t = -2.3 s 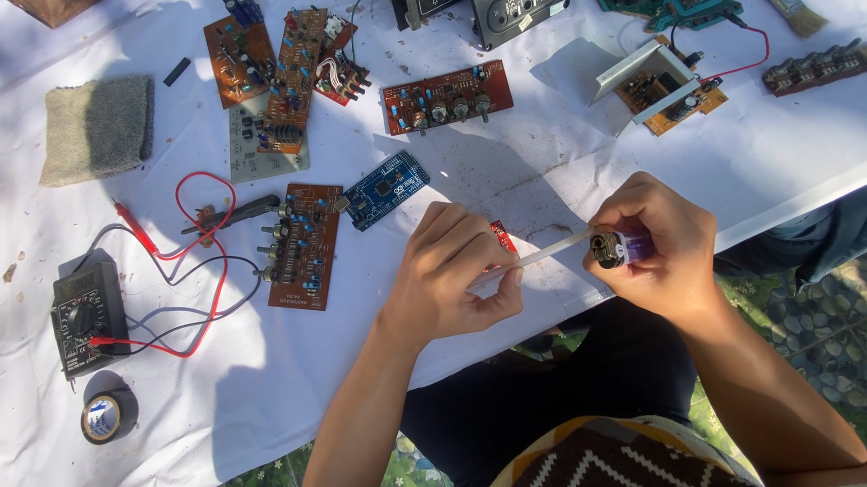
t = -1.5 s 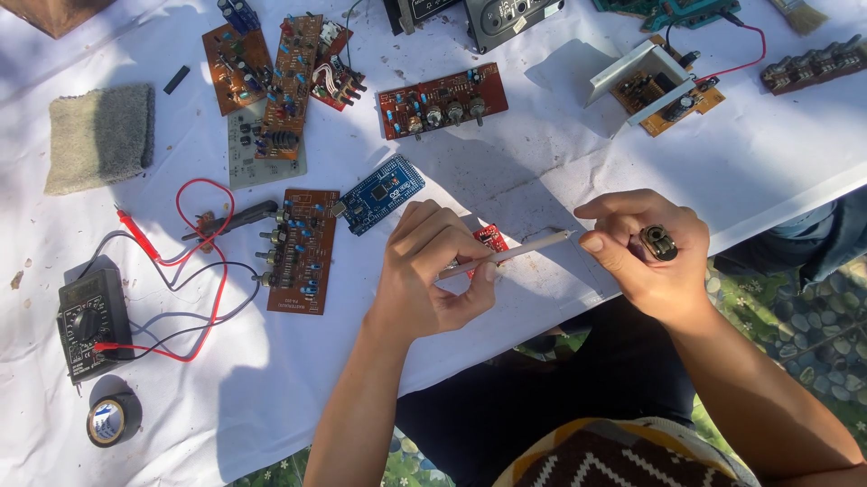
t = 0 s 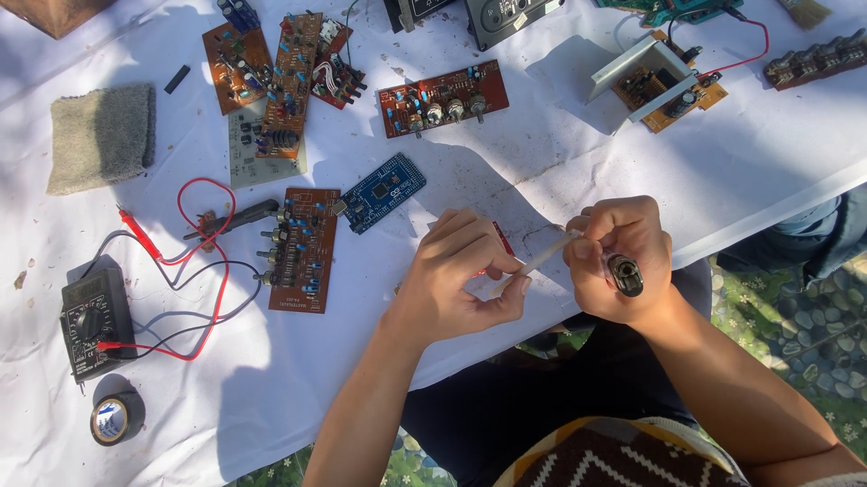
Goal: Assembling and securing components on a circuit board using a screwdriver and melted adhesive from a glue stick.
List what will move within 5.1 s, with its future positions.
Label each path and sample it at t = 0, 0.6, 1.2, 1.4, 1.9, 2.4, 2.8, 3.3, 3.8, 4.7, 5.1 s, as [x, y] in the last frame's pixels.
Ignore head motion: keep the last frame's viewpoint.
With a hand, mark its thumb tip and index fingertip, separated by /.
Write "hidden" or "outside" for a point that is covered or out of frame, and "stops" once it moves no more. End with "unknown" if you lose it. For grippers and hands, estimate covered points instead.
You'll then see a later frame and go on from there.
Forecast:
translucent white glue stick: [538, 260] [529, 257] [534, 259] [535, 265] [531, 269] [540, 266] [528, 257] [493, 191] [441, 150] [432, 129] [430, 132]
purple lighter: [623, 273] [648, 264] [627, 260] [621, 266] [691, 248] [670, 252] [652, 255] [591, 189] [544, 105] [510, 145] [510, 142]
left hand: [522, 269]/[519, 277] [518, 266]/[515, 272] [510, 262]/[501, 275] [515, 269]/[505, 281] [510, 279]/[499, 285] [516, 280]/[515, 288] [511, 268]/[508, 276] [481, 209]/[479, 192] [417, 186]/[424, 167] [405, 163]/[399, 147] [392, 167]/[396, 145]
right hand: [583, 233]/[582, 245] [584, 217]/[577, 211] [586, 226]/[577, 236] [603, 226]/[588, 235] [645, 226]/[637, 236] outside [569, 230]/[576, 223] [628, 157]/[575, 215] [521, 104]/[518, 139] [497, 113]/[515, 158] [508, 118]/[513, 158]

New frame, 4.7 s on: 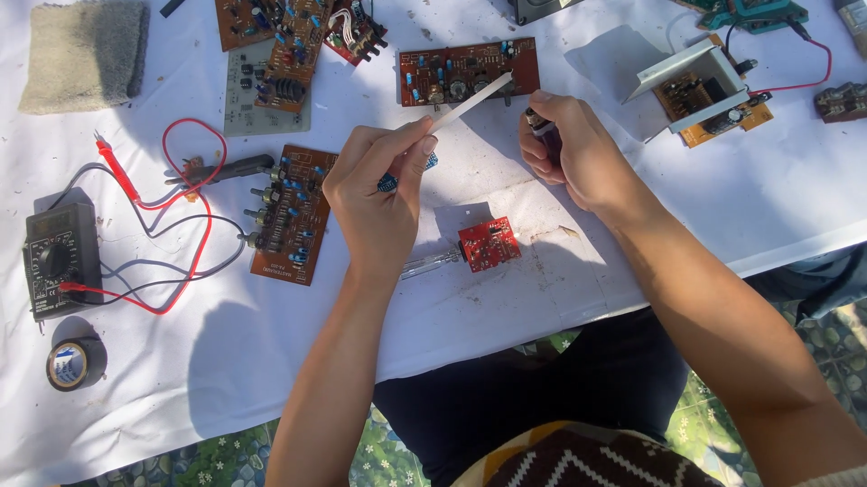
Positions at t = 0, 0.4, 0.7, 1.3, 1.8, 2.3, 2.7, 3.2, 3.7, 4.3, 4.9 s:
translucent white glue stick: [465, 106] [463, 109] [468, 117] [480, 125] [482, 124] [483, 121] [480, 120] [475, 121] stops
right hand: [538, 98]/[548, 152] [548, 106]/[544, 151] [546, 101]/[545, 153] [553, 103]/[551, 157] [560, 102]/[556, 157] [556, 109]/[552, 161] [555, 109]/[551, 163] [550, 111]/[550, 163] [549, 116]/[547, 168] [549, 114]/[547, 166] [567, 101]/[552, 166]

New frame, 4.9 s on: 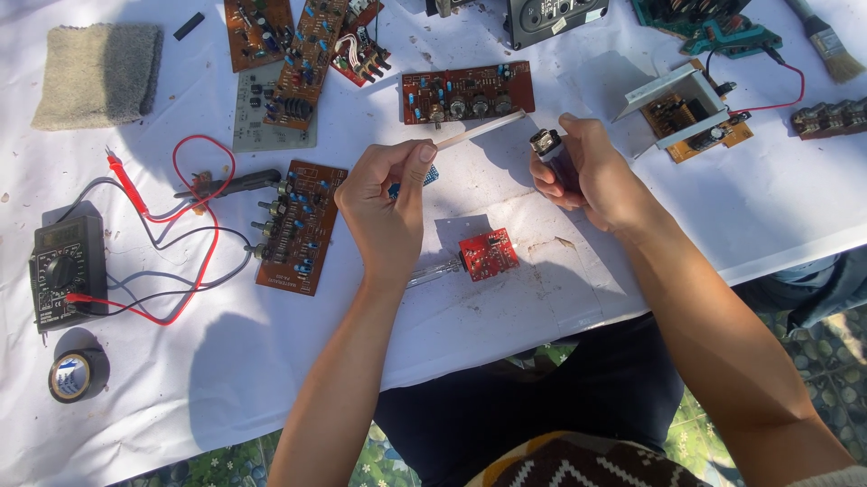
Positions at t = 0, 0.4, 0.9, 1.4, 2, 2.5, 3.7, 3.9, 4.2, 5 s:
translucent white glue stick: [474, 131] [460, 137] [431, 206] [509, 195] [499, 239] [490, 255] [493, 252] [494, 249] stops
purple lighter: [555, 158] [565, 142] [544, 167] stops
left hand: [427, 142]/[430, 139] [413, 144]/[419, 142] [414, 202]/[404, 205] [462, 286]/[411, 196] [480, 276]/[451, 233] [480, 272]/[447, 244] stops
right hand: [560, 119]/[547, 179] [558, 148]/[568, 129] [500, 202]/[501, 174] [496, 190]/[492, 202] [489, 243]/[487, 242] [484, 254]/[482, 252] [484, 254]/[482, 248] [482, 252]/[482, 246] [479, 248]/[477, 244] [480, 245]/[480, 244]

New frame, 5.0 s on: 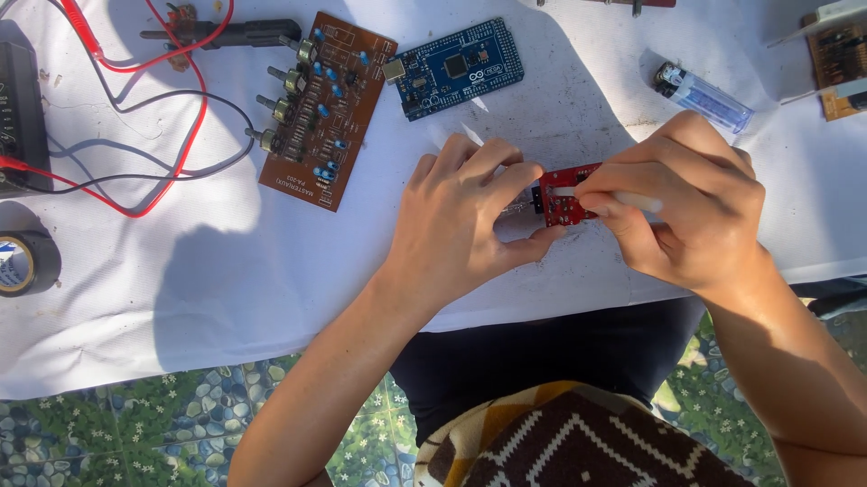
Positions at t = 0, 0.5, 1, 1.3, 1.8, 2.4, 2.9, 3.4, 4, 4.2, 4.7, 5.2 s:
translucent white glue stick: [608, 198] [612, 205] [609, 216] [607, 210] [607, 210] [608, 206] [606, 207] [596, 190] [609, 198] [611, 205] [624, 219] [597, 213]
right hand: [604, 197]/[588, 191] [607, 203]/[588, 196] [606, 215]/[586, 208] [596, 208]/[585, 202] [593, 210]/[586, 198] [592, 202]/[584, 196] [596, 201]/[584, 200] [581, 183]/[576, 189] [596, 188]/[589, 194] [599, 200]/[593, 196] [610, 219]/[598, 210] [586, 208]/[578, 209]

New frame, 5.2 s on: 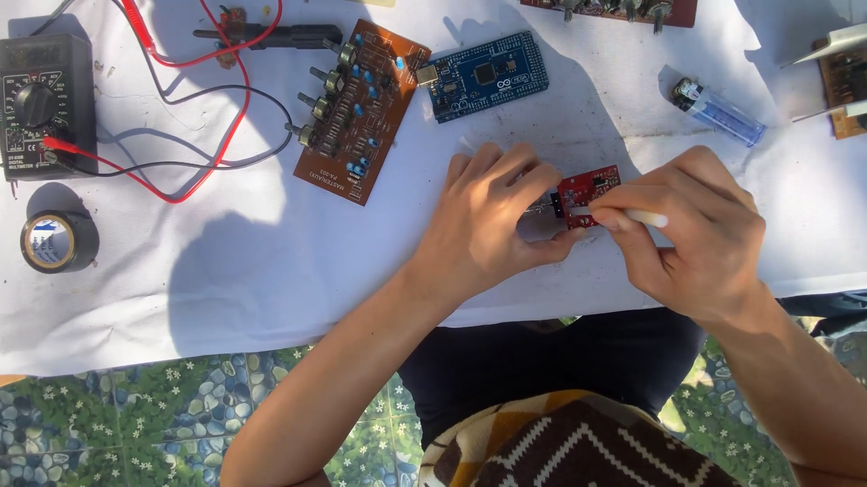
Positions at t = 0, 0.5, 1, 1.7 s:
translucent white glue stick: [618, 214] [646, 213] [641, 194] [664, 187]
right hand: [608, 208]/[600, 210] [640, 206]/[623, 206] [639, 182]/[623, 190] [664, 179]/[644, 180]

